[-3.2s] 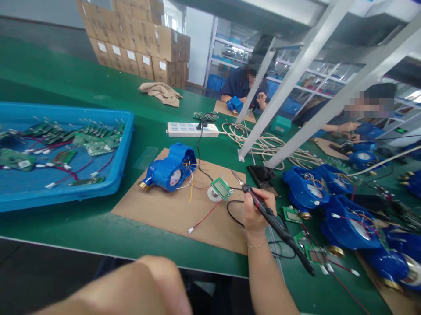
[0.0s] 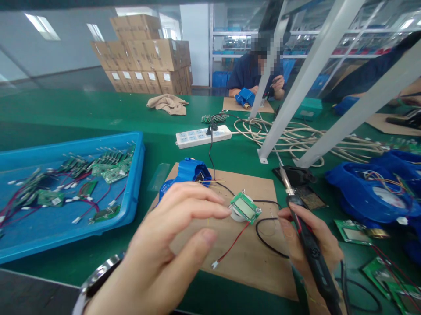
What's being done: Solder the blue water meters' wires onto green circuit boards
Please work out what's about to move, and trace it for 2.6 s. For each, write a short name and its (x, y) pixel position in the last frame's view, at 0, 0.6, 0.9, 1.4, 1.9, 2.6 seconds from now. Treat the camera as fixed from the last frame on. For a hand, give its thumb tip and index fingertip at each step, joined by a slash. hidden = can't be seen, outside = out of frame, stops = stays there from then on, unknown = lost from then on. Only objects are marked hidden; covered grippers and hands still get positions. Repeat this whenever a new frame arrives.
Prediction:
black soldering iron: (307, 241) (273, 229) (271, 227) (276, 225) (288, 226) (290, 225)
right hand: (281, 219)/(289, 204) (255, 222)/(257, 202) (252, 222)/(253, 203) (254, 218)/(259, 202) (266, 222)/(272, 207) (267, 222)/(270, 211)

